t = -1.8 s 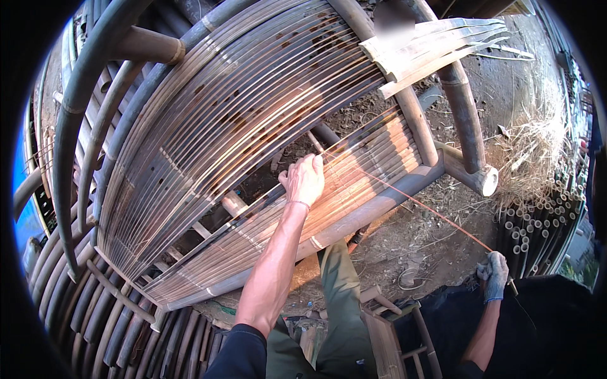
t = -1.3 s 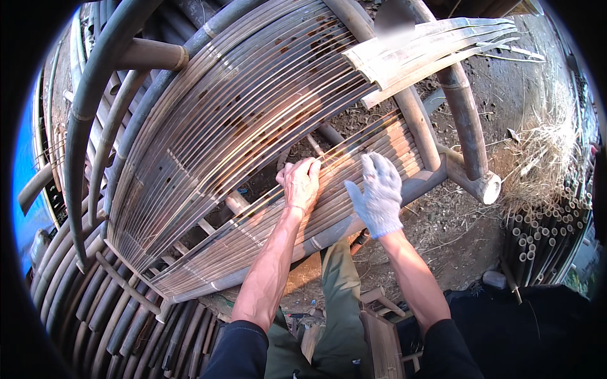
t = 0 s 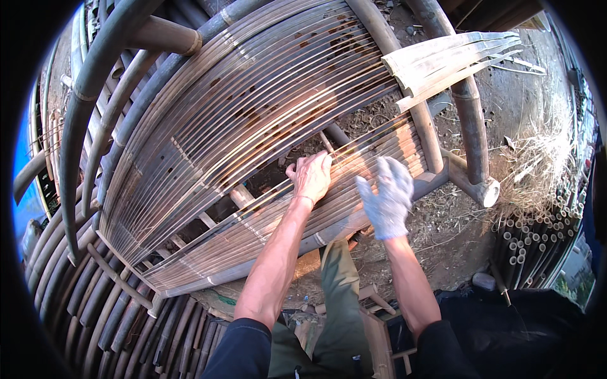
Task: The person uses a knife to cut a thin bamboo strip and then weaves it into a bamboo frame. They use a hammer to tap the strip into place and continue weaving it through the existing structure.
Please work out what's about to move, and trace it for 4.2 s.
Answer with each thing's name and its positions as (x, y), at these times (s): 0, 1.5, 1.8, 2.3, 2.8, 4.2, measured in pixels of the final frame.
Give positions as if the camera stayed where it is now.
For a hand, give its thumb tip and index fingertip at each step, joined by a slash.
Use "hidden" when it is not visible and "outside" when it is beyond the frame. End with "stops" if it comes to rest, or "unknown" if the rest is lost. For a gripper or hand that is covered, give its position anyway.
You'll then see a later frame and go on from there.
thin bamboo binding strip: (349, 169) (361, 177) hidden hidden hidden hidden
thin bamboo binding strip: hidden hidden hidden (228, 248) (228, 234) (236, 259)
left hand: (327, 159)/(326, 155) (330, 160)/(328, 151) (276, 238)/(277, 227) (241, 277)/(249, 265) (198, 232)/(201, 227) (207, 238)/(212, 234)
right hand: (369, 182)/(387, 162) (397, 195)/(396, 195) (442, 244)/(449, 245) (251, 295)/(252, 287) (267, 235)/(273, 239) (265, 297)/(273, 295)

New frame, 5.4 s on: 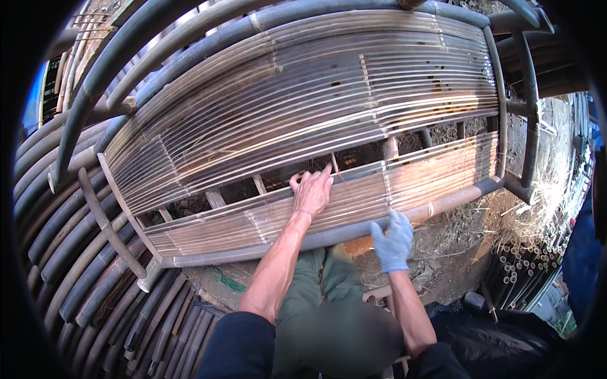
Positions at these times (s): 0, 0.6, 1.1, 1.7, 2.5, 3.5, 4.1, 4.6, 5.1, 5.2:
thin bamboo binding strip: (345, 184) (346, 184) (332, 196) (381, 205) hidden hidden hidden hidden hidden hidden
thin bamboo binding strip: hidden hidden hidden hidden (295, 253) (263, 208) (293, 237) (284, 276) (246, 259) (252, 288)
left hand: (330, 181)/(329, 165) (330, 181)/(332, 175) (331, 178)/(331, 176) (333, 174)/(332, 170) (261, 229)/(266, 221) (256, 211)/(258, 210) (258, 192)/(259, 188) (313, 316)/(314, 304) outside outside
right hand: (377, 228)/(395, 214) (368, 191)/(367, 193) (333, 237)/(329, 222) (443, 221)/(433, 225) (344, 290)/(344, 285) (267, 217)/(266, 200) (350, 336)/(357, 339) (436, 369)/(430, 367) (289, 310)/(276, 298) (302, 339)/(288, 334)

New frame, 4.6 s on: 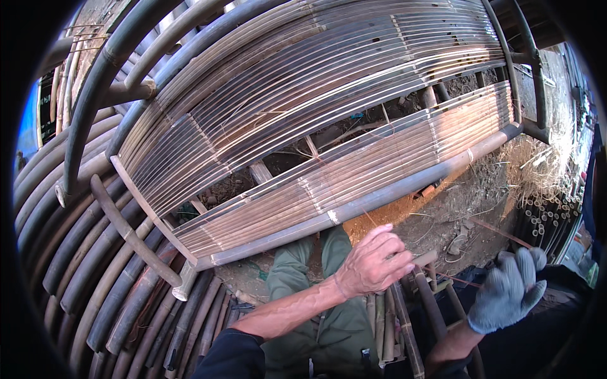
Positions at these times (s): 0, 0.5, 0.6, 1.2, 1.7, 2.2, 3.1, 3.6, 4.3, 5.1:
thin bamboo binding strip: (374, 223) (330, 210) (342, 245) (363, 214) (345, 237) (318, 169) (386, 225) (341, 161) (367, 216) (320, 162)
left hand: (406, 265)/(407, 250) (450, 369)/(452, 378) (484, 377)/outside (329, 170)/(313, 184) (317, 168)/(310, 174) (331, 185)/(326, 189) (318, 173)/(326, 153) (325, 186)/(332, 166) (316, 188)/(312, 181) (307, 158)/(299, 150)
right hand: (539, 274)/(534, 273) (381, 264)/(363, 255) (397, 297)/(380, 296) (438, 327)/(433, 334) (380, 306)/(380, 304) (320, 164)/(329, 151) (472, 332)/(477, 327) (358, 133)/(371, 118) (429, 313)/(427, 301) (328, 184)/(350, 168)

